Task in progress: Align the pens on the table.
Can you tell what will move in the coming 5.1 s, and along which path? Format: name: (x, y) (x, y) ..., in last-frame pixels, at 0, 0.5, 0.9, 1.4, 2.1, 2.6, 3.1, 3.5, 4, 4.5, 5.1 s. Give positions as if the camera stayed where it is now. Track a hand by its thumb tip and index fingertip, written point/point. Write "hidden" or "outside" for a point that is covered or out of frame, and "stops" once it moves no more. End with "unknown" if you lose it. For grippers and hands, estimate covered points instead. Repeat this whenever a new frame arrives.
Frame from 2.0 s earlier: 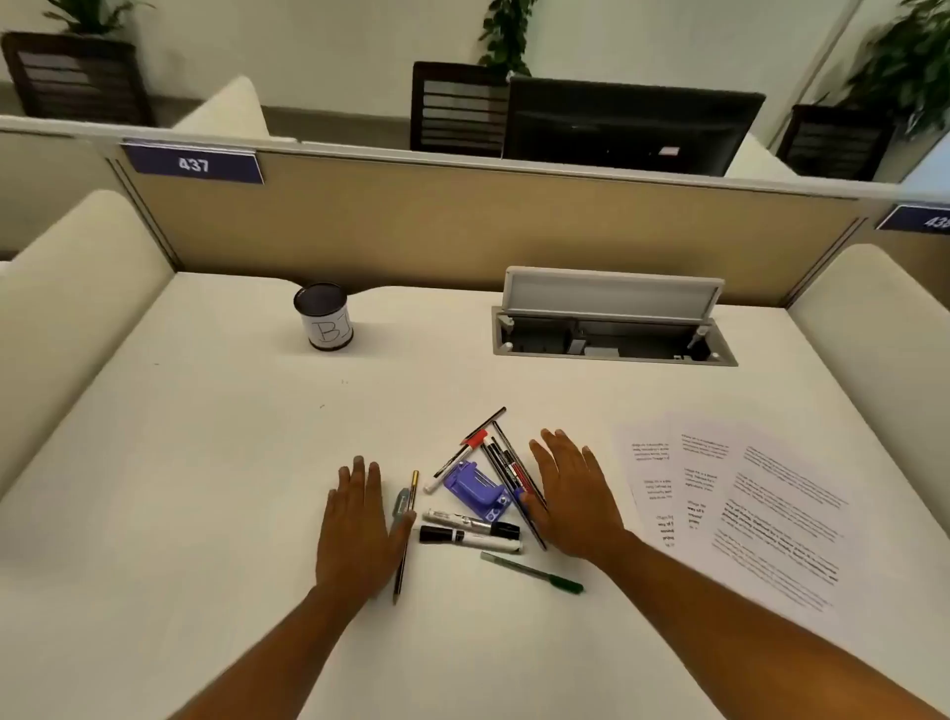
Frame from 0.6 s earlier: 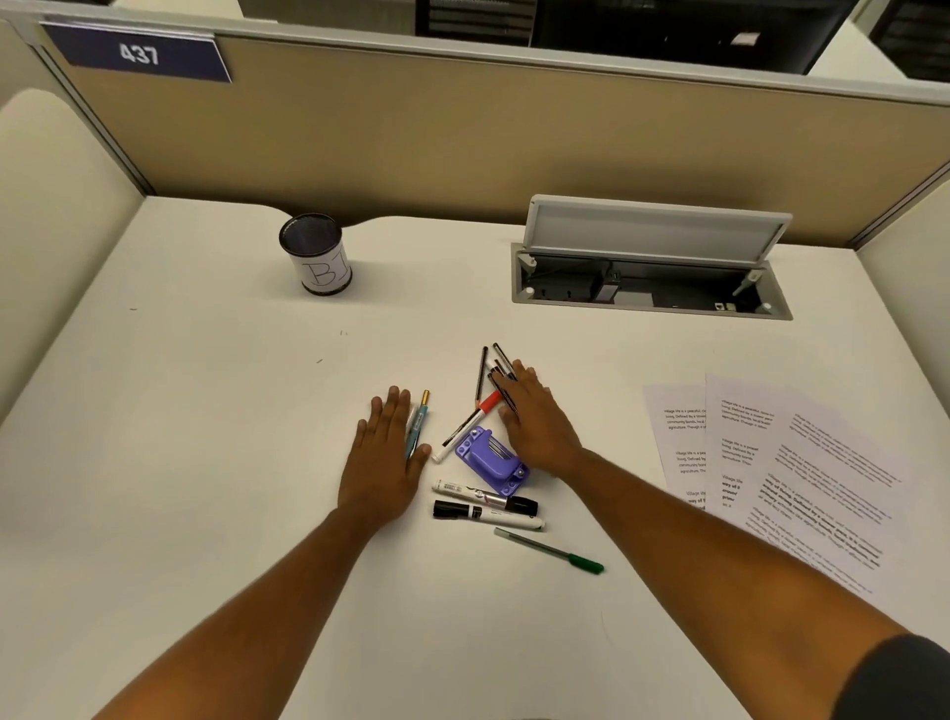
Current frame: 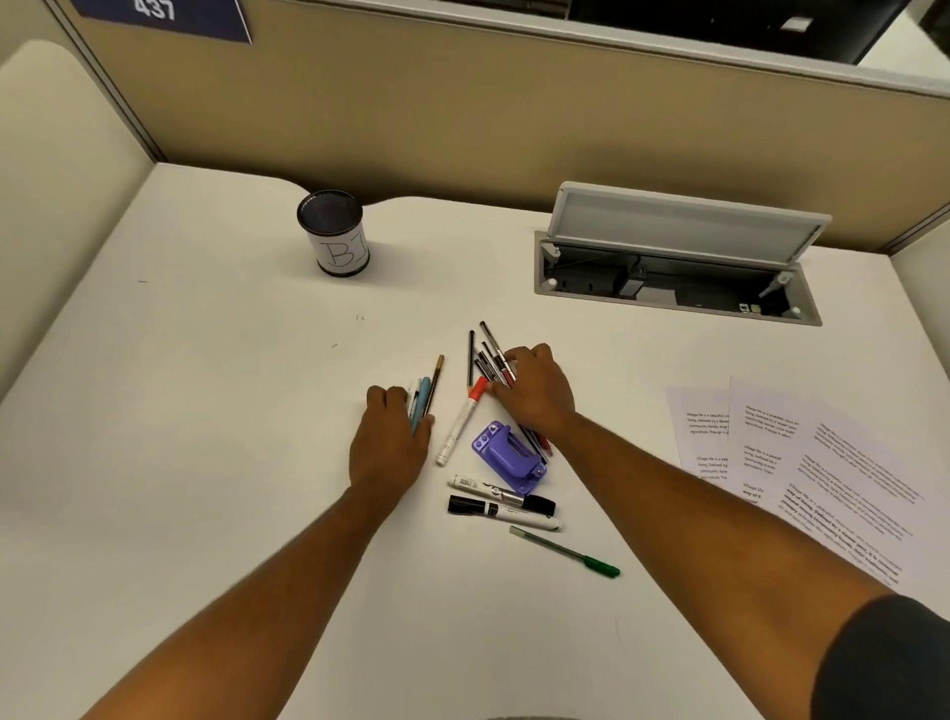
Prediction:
bunch of pens and markers: (472, 407) (449, 389) (428, 368) (404, 370) (402, 372) (415, 392) (419, 409) (422, 439) (416, 486) (403, 489) (383, 494)
left hand: (428, 415)/(404, 399) (450, 418)/(405, 380) (428, 393)/(390, 369) (405, 369)/(383, 360) (417, 386)/(377, 361) (436, 410)/(385, 373) (421, 434)/(391, 400) (420, 468)/(389, 434) (417, 515)/(378, 487) (399, 505)/(355, 481) (410, 556)/(350, 483)
right hand: (485, 383)/(507, 357) (465, 397)/(483, 361) (441, 379)/(457, 351) (415, 379)/(421, 376) (464, 423)/(492, 399) (462, 398)/(439, 383) (484, 400)/(476, 378) (552, 480)/(558, 479) (488, 539)/(502, 514) (434, 497)/(442, 483) (420, 448)/(394, 407)

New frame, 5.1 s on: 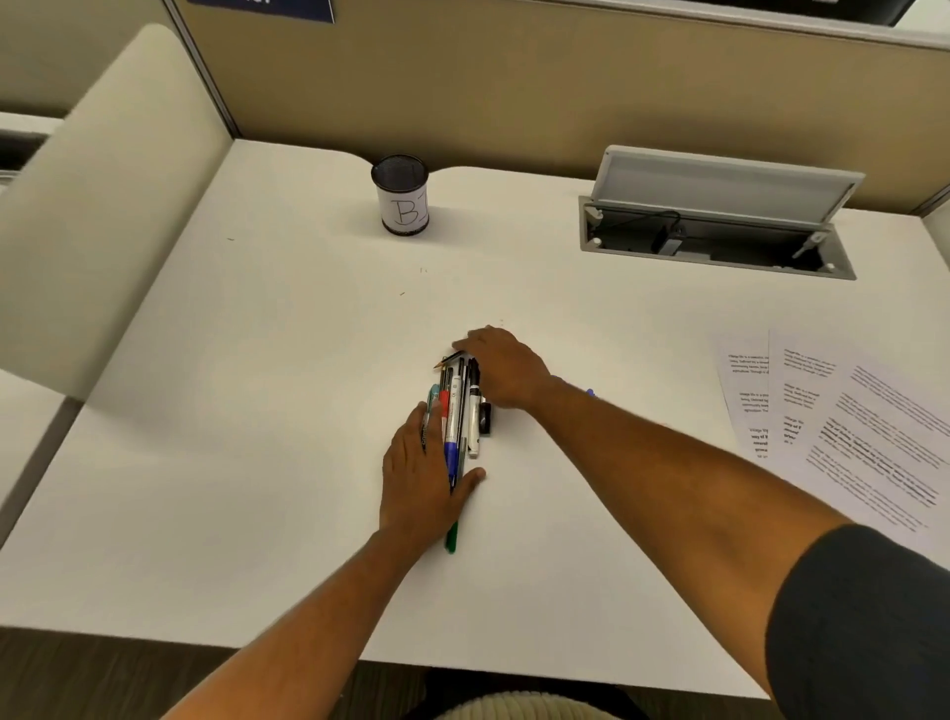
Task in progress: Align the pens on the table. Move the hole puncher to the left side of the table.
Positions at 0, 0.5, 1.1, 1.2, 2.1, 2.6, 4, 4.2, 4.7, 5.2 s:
bunch of pens and markers: (456, 416) (444, 406) (441, 405) (439, 405) (411, 380) (317, 340) (278, 307) (273, 324) stops
left hand: (483, 467)/(429, 403) (458, 436)/(408, 389) (469, 448)/(414, 375) (464, 436)/(413, 371) (399, 399)/(399, 357) (291, 352)/(295, 312) (293, 340)/(291, 310) (338, 346)/(336, 317) (487, 389)/(467, 362) (546, 401)/(537, 398)
right hand: (485, 380)/(460, 345) (499, 385)/(486, 368) (468, 386)/(457, 348) (461, 389)/(450, 354) (413, 386)/(420, 343) (308, 345)/(320, 305) (326, 346)/(352, 302) (371, 346)/(387, 315) (546, 377)/(547, 369) (574, 417)/(578, 400)

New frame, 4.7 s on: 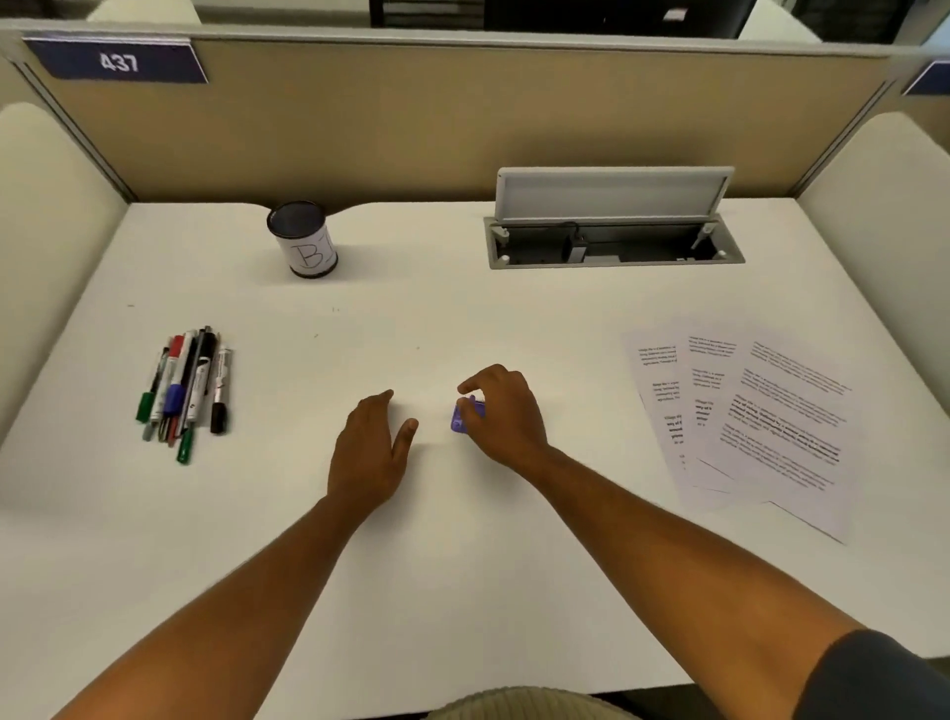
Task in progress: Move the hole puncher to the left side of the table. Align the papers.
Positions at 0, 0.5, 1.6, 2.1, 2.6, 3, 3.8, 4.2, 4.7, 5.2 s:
purple hole puncher: (475, 416) (487, 420) (503, 441) stops
stack of printed papers: (742, 416) (742, 416) (742, 416) (742, 416) (708, 412) (692, 421) (662, 430) (654, 430) (649, 425) (659, 404)
left hand: (407, 422)/(386, 397) (469, 424)/(462, 421) (498, 431)/(496, 411) (526, 401)/(521, 383) (673, 413)/(650, 372) (695, 444)/(677, 396) (669, 431)/(650, 389) (670, 404)/(628, 380) (676, 411)/(634, 382) (670, 374)/(610, 356)
right hand: (463, 400)/(464, 392) (499, 434)/(503, 416) (494, 461)/(517, 449) (567, 406)/(575, 407) (740, 391)/(766, 377) (762, 406)/(798, 387) (748, 400)/(784, 383) (732, 397)/(775, 383) (713, 375)/(717, 388) (748, 372)/(753, 360)

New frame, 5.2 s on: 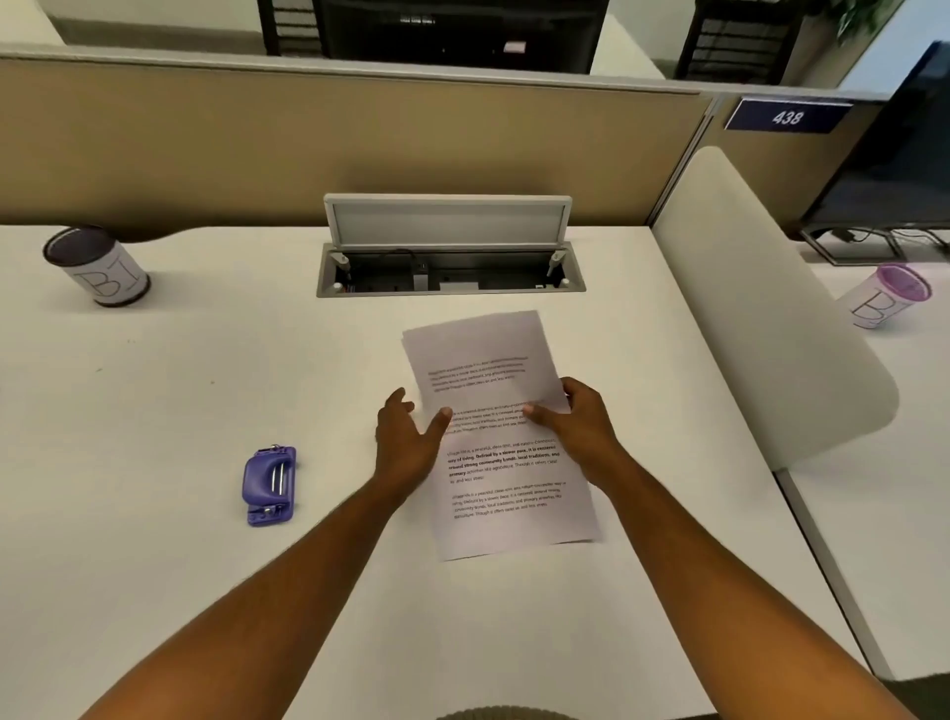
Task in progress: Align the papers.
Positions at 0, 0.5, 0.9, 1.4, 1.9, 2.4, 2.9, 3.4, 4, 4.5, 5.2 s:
stack of printed papers: (494, 435) (497, 326) (491, 348) (488, 340) (490, 323) (482, 358) (474, 346) (470, 359) (461, 363) (464, 324) (467, 343)
left hand: (449, 409)/(403, 389) (431, 306)/(428, 295) (431, 323)/(424, 308) (435, 352)/(428, 332) (415, 357)/(410, 340) (392, 342)/(390, 336) (397, 377)/(377, 364) (408, 399)/(394, 384) (405, 333)/(393, 325) (409, 304)/(392, 279) (403, 363)/(410, 345)
right hand: (523, 408)/(536, 395) (548, 321)/(561, 302) (529, 330)/(544, 322) (511, 360)/(527, 350) (535, 352)/(540, 327) (563, 349)/(573, 341) (540, 379)/(552, 373) (527, 402)/(541, 387) (512, 340)/(554, 286) (518, 329)/(522, 313) (508, 366)/(515, 352)

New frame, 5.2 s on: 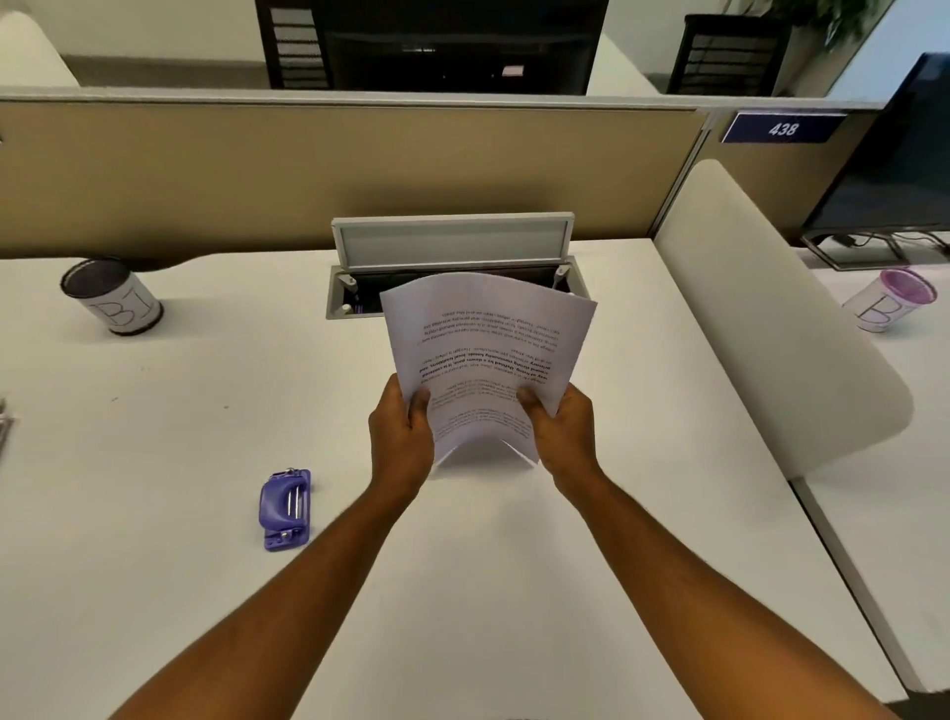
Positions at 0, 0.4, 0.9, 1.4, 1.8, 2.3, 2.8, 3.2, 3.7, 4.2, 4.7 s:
stack of printed papers: (482, 365) (490, 368) (465, 356) (485, 364) (490, 346) (483, 380) (488, 387) (483, 358) (489, 338) (495, 350) (489, 376)
left hand: (418, 386)/(423, 368) (417, 395)/(427, 378) (451, 349)/(432, 329) (386, 360)/(351, 325) (405, 383)/(390, 367) (407, 417)/(402, 401) (387, 377)/(392, 372) (457, 332)/(443, 311) (417, 316)/(419, 299) (430, 368)/(436, 349) (424, 397)/(429, 374)
right hand: (521, 385)/(527, 371) (525, 397)/(534, 382) (526, 331)/(558, 275) (560, 357)/(567, 342) (557, 370)/(572, 363) (534, 422)/(553, 407) (551, 404)/(587, 378) (512, 334)/(526, 298) (547, 338)/(552, 325) (536, 366)/(542, 358) (525, 393)/(535, 385)

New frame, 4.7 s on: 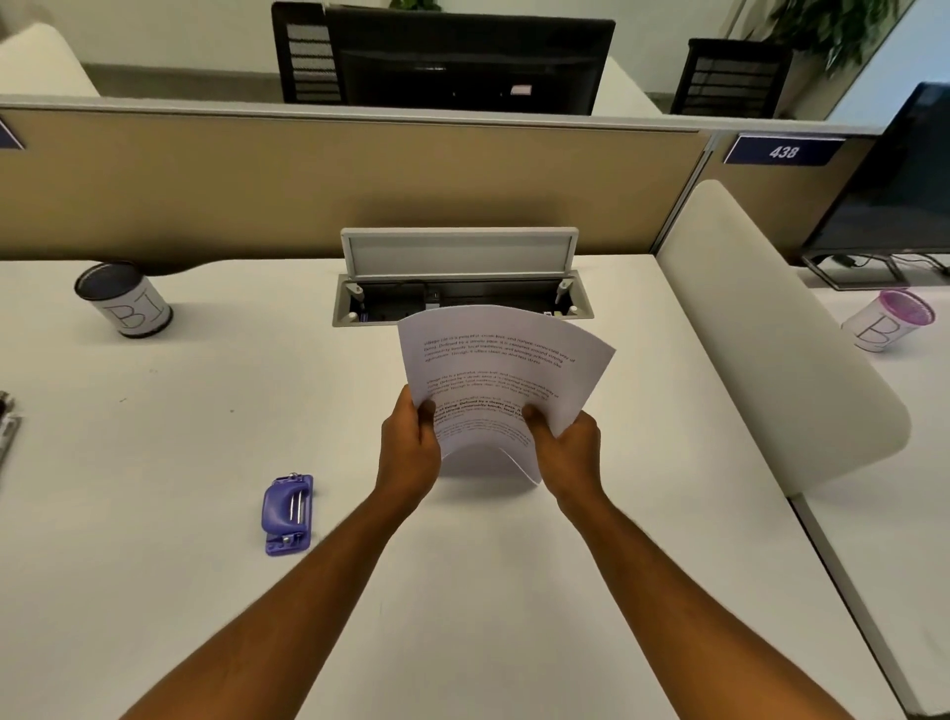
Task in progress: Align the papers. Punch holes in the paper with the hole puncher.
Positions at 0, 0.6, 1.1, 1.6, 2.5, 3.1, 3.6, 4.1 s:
purple hole puncher: (288, 514) (288, 514) (288, 514) (288, 514) (263, 516) stops
stack of printed papers: (493, 386) (481, 431) (460, 445) (422, 463) (400, 506) (398, 506) (390, 506) (383, 505)
left hand: (429, 405)/(434, 382) (422, 425)/(431, 416) (402, 444)/(406, 434) (313, 452)/(315, 449) (283, 503)/(270, 501) (286, 502)/(277, 507) stops
right hand: (528, 403)/(538, 396) (513, 436)/(516, 419) (494, 450)/(496, 434) (454, 464)/(459, 450) (426, 509)/(430, 493) (425, 506)/(427, 490) (417, 506)/(421, 492) (410, 506)/(414, 491)

